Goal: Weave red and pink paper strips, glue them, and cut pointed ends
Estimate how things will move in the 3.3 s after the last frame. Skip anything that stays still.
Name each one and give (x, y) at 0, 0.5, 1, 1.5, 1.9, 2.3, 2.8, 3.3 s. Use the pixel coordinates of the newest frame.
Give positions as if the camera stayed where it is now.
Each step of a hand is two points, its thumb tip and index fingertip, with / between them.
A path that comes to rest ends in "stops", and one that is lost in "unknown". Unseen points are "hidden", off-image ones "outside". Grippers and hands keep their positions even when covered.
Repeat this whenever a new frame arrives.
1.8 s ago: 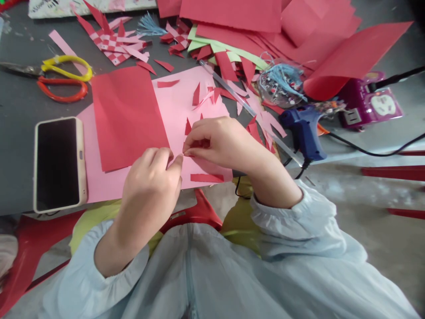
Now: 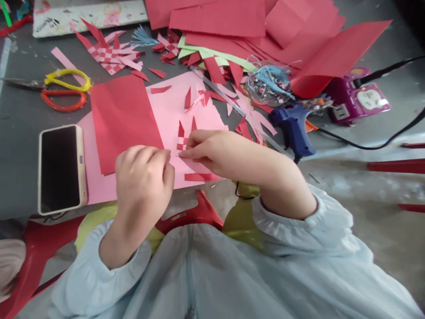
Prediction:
small woven red and pink paper piece with pointed ends: (185, 143) (185, 143) (185, 143) (185, 143) (189, 145) (187, 141) (187, 143) (169, 144)
left hand: (165, 162)/(172, 159) (172, 157)/(173, 154) (179, 158)/(178, 154) (185, 157)/(180, 141) (194, 157)/(184, 139) (190, 152)/(181, 137) (179, 148)/(181, 135) (160, 151)/(161, 133)

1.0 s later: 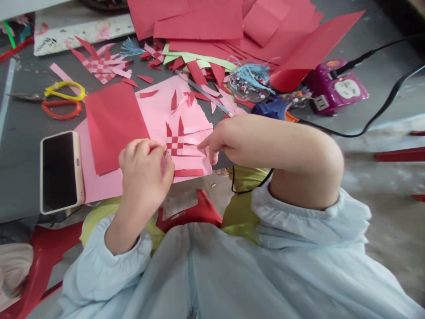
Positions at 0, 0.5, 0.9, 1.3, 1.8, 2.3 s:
small woven red and pink paper piece with pointed ends: (178, 144) (178, 144) (179, 145) (176, 141) (176, 143) (158, 145)
left hand: (168, 157)/(168, 153) (174, 156)/(170, 141) (182, 156)/(173, 139) (177, 151)/(170, 138) (166, 148)/(168, 135) (147, 150)/(147, 134)
right hand: (230, 148)/(207, 166) (229, 149)/(208, 166) (224, 150)/(208, 165) (223, 149)/(206, 164) (223, 149)/(203, 164) (229, 140)/(208, 153)

